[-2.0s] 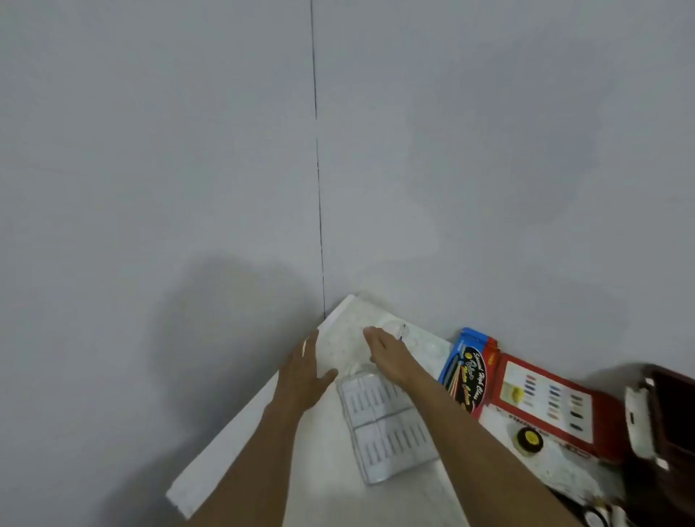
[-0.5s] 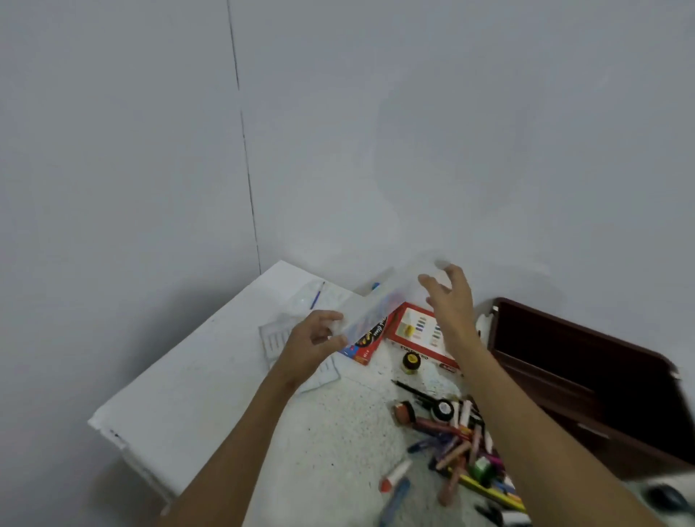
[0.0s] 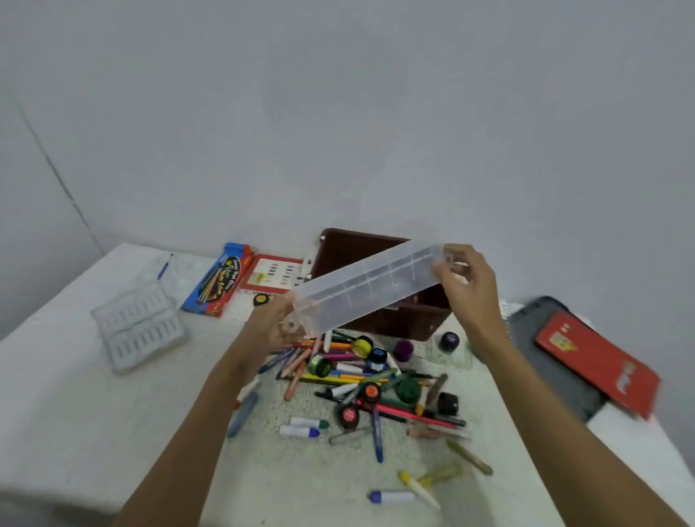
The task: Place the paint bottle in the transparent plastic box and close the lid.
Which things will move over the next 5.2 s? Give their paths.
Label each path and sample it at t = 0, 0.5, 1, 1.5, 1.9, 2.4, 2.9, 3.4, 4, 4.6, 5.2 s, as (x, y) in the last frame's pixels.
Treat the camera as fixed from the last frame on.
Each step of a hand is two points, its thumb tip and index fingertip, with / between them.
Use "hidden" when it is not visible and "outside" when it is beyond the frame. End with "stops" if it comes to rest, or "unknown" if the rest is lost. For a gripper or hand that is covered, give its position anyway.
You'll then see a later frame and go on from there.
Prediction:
transparent plastic box: (371, 287) (407, 376) (377, 456) outside (377, 487) (380, 470) stops
black paint bottle: (447, 403) (447, 403) (447, 403) (447, 403) (447, 403) (447, 403) (447, 403) (448, 406) (447, 451) (445, 464) (447, 465)
left hand: (299, 294)/(313, 294) (337, 348)/(354, 365) (308, 419)/(307, 433) (298, 490)/(291, 499) (311, 451)/(305, 449) (315, 440)/(314, 433) (347, 502)/(326, 425) stops
right hand: (436, 261)/(438, 248) (486, 381)/(483, 369) (459, 450)/(450, 459) outside (456, 485)/(469, 484) (454, 464)/(463, 476) (452, 453)/(461, 447) (450, 410)/(435, 381) (441, 468)/(450, 454) (442, 485)/(449, 466) (446, 397)/(443, 390)

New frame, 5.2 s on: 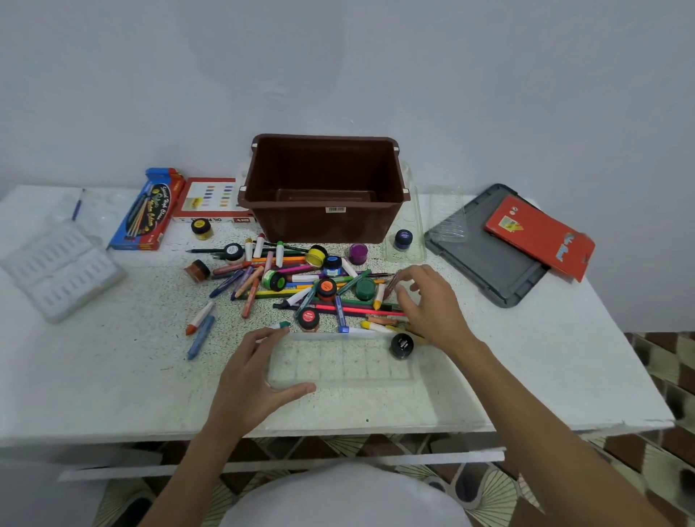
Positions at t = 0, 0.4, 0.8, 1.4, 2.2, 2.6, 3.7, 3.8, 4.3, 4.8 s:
purple paint bottle: (357, 253) (357, 253) (357, 253) (394, 297) (406, 362) (405, 366) stops
dark green paint bottle: (364, 289) (364, 289) (364, 289) (364, 289) (364, 289) (364, 289) (368, 285) (372, 284) (388, 318) (377, 341)
right hand: (399, 287)/(396, 282) (362, 258)/(360, 246) (356, 256)/(350, 243) (398, 303)/(381, 280) (405, 374)/(405, 361) (405, 378)/(406, 368) (363, 294)/(373, 284) (369, 288)/(377, 278) (387, 334)/(380, 311) (380, 355)/(381, 337)

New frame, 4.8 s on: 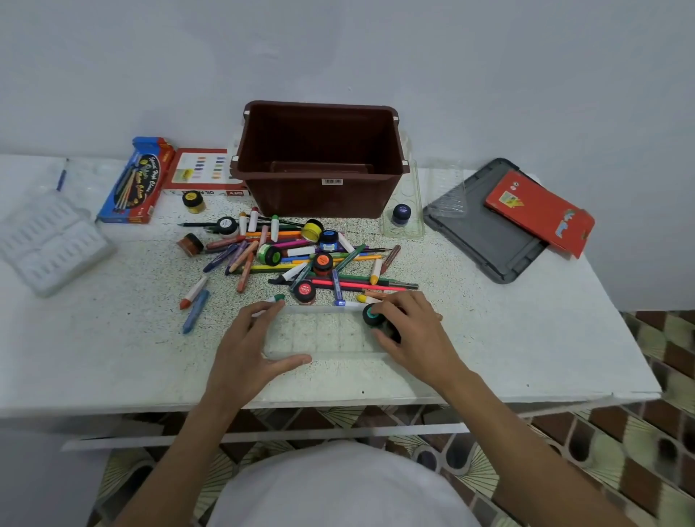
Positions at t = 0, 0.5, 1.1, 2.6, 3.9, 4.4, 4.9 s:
orange paint bottle: (323, 262) (323, 262) (323, 263) (371, 338) stops
dark violet paint bottle: (401, 214) (401, 214) (401, 214) (401, 214) (401, 214) (386, 223) (356, 301)
right hand: (376, 330)/(377, 312) (371, 321)/(376, 310) (324, 269)/(315, 240) (379, 349)/(377, 338) (401, 222)/(400, 210) (381, 231)/(388, 226) (351, 312)/(359, 302)

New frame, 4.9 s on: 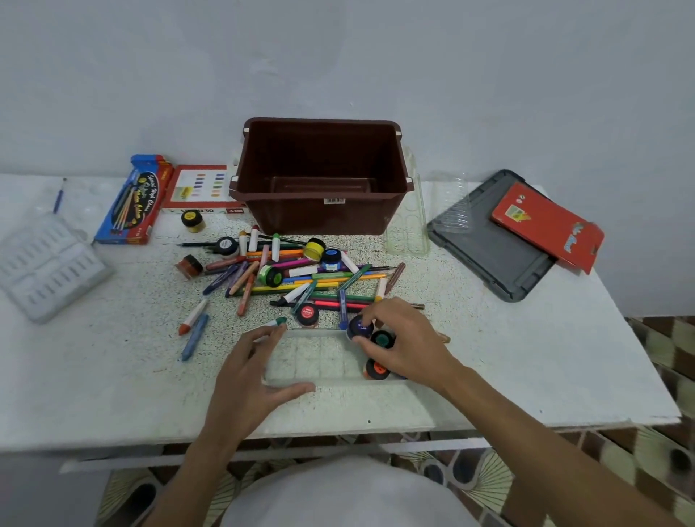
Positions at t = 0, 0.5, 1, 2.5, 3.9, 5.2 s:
dark violet paint bottle: (361, 327) (356, 340) (356, 345) (358, 339) stops
blue paint bottle: (331, 259) (331, 259) (331, 259) (352, 313) (359, 363) (359, 363)
red paint bottle: (307, 314) (307, 314) (307, 314) (307, 314) (307, 314) (328, 339)
left hand: (311, 389)/(285, 325) (312, 388)/(286, 325) (312, 388)/(286, 326) (311, 387)/(285, 324) (309, 383)/(285, 329) (331, 347)/(331, 328)
right hand: (356, 338)/(364, 328) (353, 351)/(356, 334) (353, 340)/(356, 334) (359, 325)/(362, 313) (378, 368)/(377, 341) (382, 380)/(382, 336)

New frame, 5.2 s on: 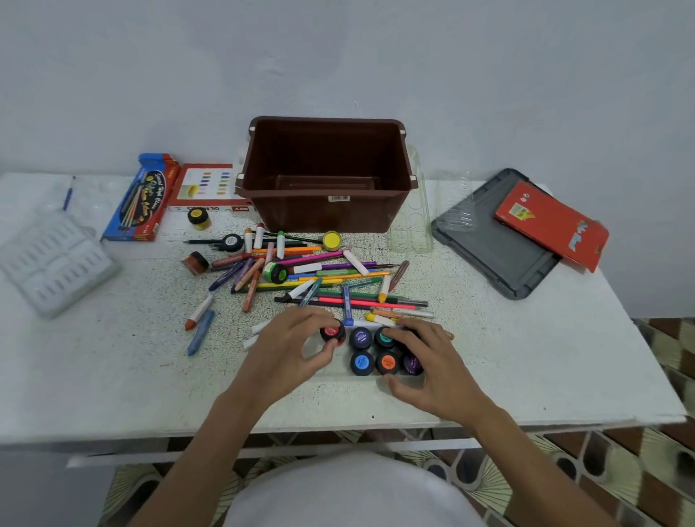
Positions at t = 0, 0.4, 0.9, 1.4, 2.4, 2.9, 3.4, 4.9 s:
lemon yellow paint bottle: (331, 240) (331, 240) (331, 240) (333, 238) (326, 335) (338, 350) stops
light green paint bottle: (276, 273) (276, 273) (276, 273) (276, 273) (276, 273) (276, 273) (273, 269) (313, 326)
left hand: (335, 342)/(335, 324) (339, 350)/(341, 332) (336, 315)/(336, 305) (335, 249)/(346, 235) (327, 354)/(334, 326) (342, 368)/(339, 349) (277, 291)/(290, 269) (318, 339)/(311, 321)
right hand: (386, 376)/(385, 332) (385, 376)/(385, 332) (385, 376)/(385, 332) (385, 375)/(385, 332) (385, 361)/(386, 320) stops

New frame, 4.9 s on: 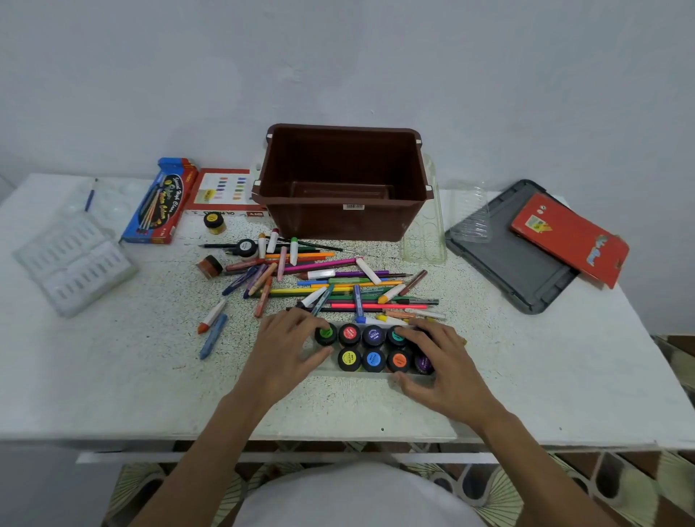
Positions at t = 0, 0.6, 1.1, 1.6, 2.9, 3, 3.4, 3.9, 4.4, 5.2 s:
white paint bottle: (245, 248) (246, 247) (274, 288) (309, 339) (325, 358) stops
brown paint bottle: (210, 266) (210, 266) (210, 266) (210, 266) (213, 267) (214, 266) (283, 299) (303, 330) stops
left hand: (330, 348)/(322, 329) (268, 265)/(265, 252) (258, 247)/(259, 234) (323, 352)/(312, 337) (217, 272)/(219, 255) (216, 272)/(220, 256) (293, 314)/(286, 301) (306, 351)/(304, 334) (291, 309)/(286, 303) (237, 237)/(223, 220)

